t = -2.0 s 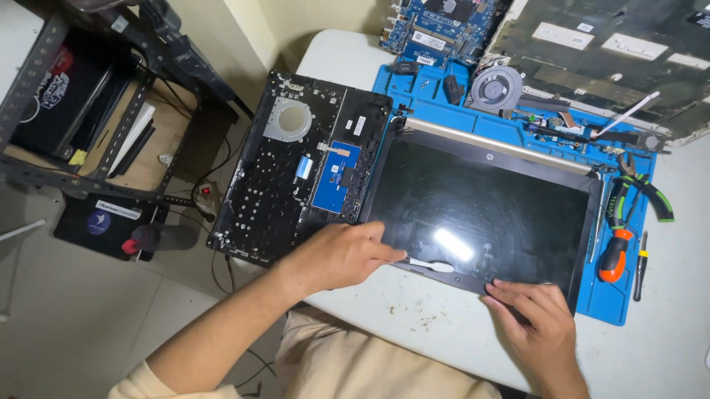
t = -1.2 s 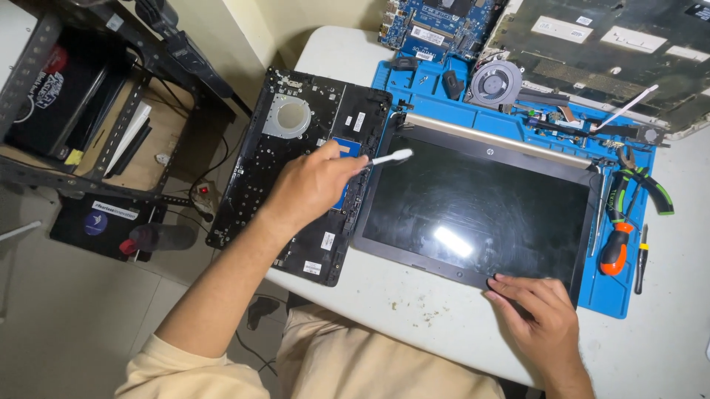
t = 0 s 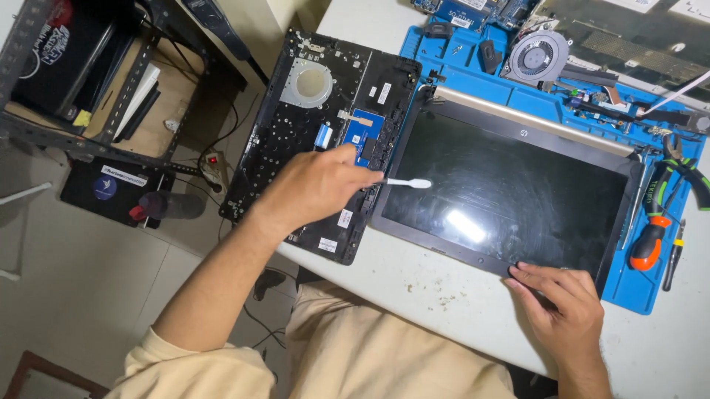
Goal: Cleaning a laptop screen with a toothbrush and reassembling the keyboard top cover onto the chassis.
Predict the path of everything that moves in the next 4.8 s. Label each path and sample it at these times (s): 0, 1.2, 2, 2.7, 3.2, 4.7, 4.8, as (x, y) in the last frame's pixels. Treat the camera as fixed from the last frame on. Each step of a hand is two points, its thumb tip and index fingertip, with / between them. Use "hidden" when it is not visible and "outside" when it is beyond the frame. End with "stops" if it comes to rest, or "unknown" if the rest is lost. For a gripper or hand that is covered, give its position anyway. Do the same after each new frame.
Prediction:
white and black toothbrush: (395, 182) (539, 239) (545, 236) (345, 199) (264, 161) (406, 149) (441, 159)
black keyboard top cover: (319, 144) (319, 144) (319, 144) (319, 144) (324, 154) (475, 222) (490, 234)
left hand: (367, 182)/(383, 174) (502, 230)/(524, 232) (517, 230)/(533, 227) (346, 223)/(311, 225) (255, 185)/(243, 162) (379, 157)/(398, 131) (404, 167)/(434, 137)
right hand: (506, 284)/(514, 275) (516, 284)/(523, 277) (513, 288)/(525, 276) (420, 284)/(432, 286) (372, 270)/(373, 249) (535, 300)/(510, 269) (535, 313)/(508, 296)

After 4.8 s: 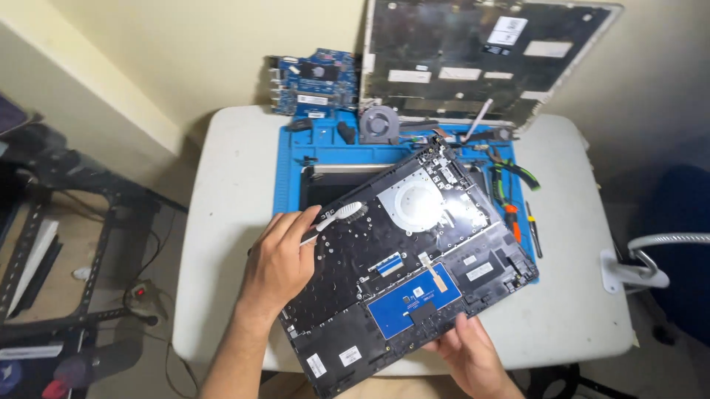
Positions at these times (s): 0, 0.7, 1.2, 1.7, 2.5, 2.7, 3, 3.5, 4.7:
white and black toothbrush: (328, 222) (295, 223) (234, 265) (281, 267) (229, 272) (226, 269) (229, 264) (234, 258) (253, 271)
black keyboard top cover: (402, 264) (397, 259) (412, 243) (421, 231) (385, 268) (378, 263) (377, 265) (377, 260) (409, 255)
left hand: (302, 238)/(316, 207) (306, 243)/(316, 227) (257, 271)/(275, 257) (325, 278)/(329, 256) (277, 294)/(270, 274) (274, 288)/(266, 272) (274, 284)/(262, 277) (274, 280)/(264, 274) (283, 329)/(278, 266)
right hand: (461, 315)/(437, 310) (466, 271)/(450, 255) (462, 282)/(462, 260) (461, 293)/(466, 270) (526, 274)/(504, 250) (514, 268)/(491, 250) (512, 261)/(490, 241) (525, 298)/(505, 241) (521, 321)/(519, 242)

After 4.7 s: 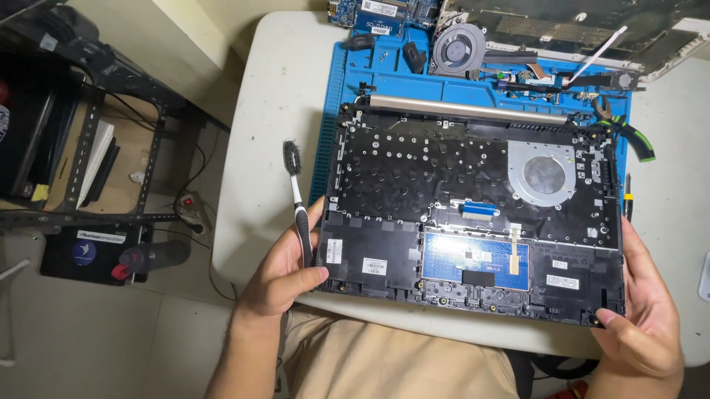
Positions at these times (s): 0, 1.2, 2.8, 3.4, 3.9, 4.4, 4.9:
white and black toothbrush: (298, 203) (318, 191) (246, 240) (283, 204) (282, 144) (316, 11) (340, 12)
black keyboard top cover: (472, 213) (472, 203) (452, 221) (477, 192) (479, 163) (506, 77) (506, 71)
left hand: (324, 269)/(324, 201) (347, 245)/(354, 191) (341, 249)/(329, 243) (356, 211)/(356, 211) (376, 186)/(364, 170) (399, 62)/(387, 77) (392, 52)/(357, 72)
right hand: (600, 311)/(619, 219) (601, 279)/(612, 215) (596, 170)/(598, 162) (630, 143)/(621, 145) (640, 152)/(630, 132) (599, 118)/(627, 118) (593, 115)/(605, 118)

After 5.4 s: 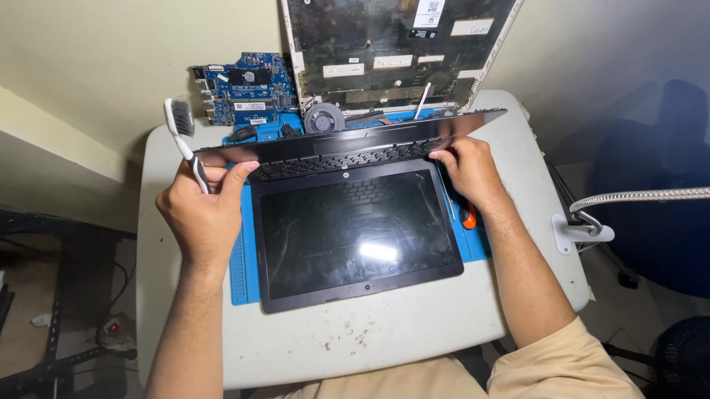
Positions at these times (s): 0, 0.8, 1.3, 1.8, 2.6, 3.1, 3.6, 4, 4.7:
white and black toothbrush: (189, 152) (235, 297) (269, 290) (291, 301) (285, 291) (289, 310) (265, 269) (230, 266) (229, 262)
black keyboard top cover: (347, 146) (361, 223) (358, 231) (352, 228) stops
laptop screen with silver hinge bar: (356, 231) (356, 231) (356, 231) (356, 231) (356, 231) (356, 231) (356, 231) (356, 231) (330, 161)
left hand: (252, 156)/(224, 180) (250, 253)/(256, 248) (301, 319)/(271, 266) (302, 314)/(279, 279) (299, 311)/(271, 276) (264, 307)/(266, 284) (299, 304)/(254, 270) (268, 280)/(254, 266) (259, 275)/(252, 265)
right hand: (429, 150)/(439, 151) (459, 183)/(450, 170) (439, 213)/(447, 192) (439, 214)/(448, 198) (441, 217)/(446, 202) (443, 213)/(453, 207) (441, 216)/(449, 206) (440, 217)/(455, 210) (437, 214)/(459, 209)

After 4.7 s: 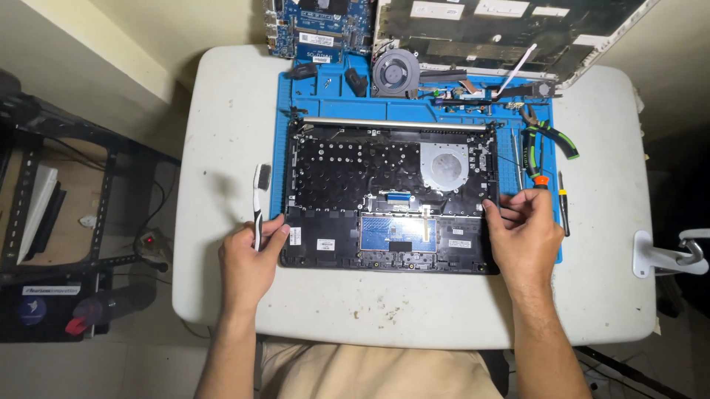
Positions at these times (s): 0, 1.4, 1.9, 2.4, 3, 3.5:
white and black toothbrush: (257, 211) (341, 195) (344, 191) (362, 142) (415, 181) (444, 140)
left hand: (286, 230)/(281, 217) (315, 214)/(333, 207) (320, 200)/(330, 194) (344, 161)/(354, 156) (393, 178)/(399, 176) (421, 149)/(434, 136)
right hand: (489, 204)/(517, 204) (440, 216)/(452, 185) (440, 216)/(452, 185) (438, 217)/(462, 188) (437, 218)/(476, 184) (439, 217)/(470, 185)

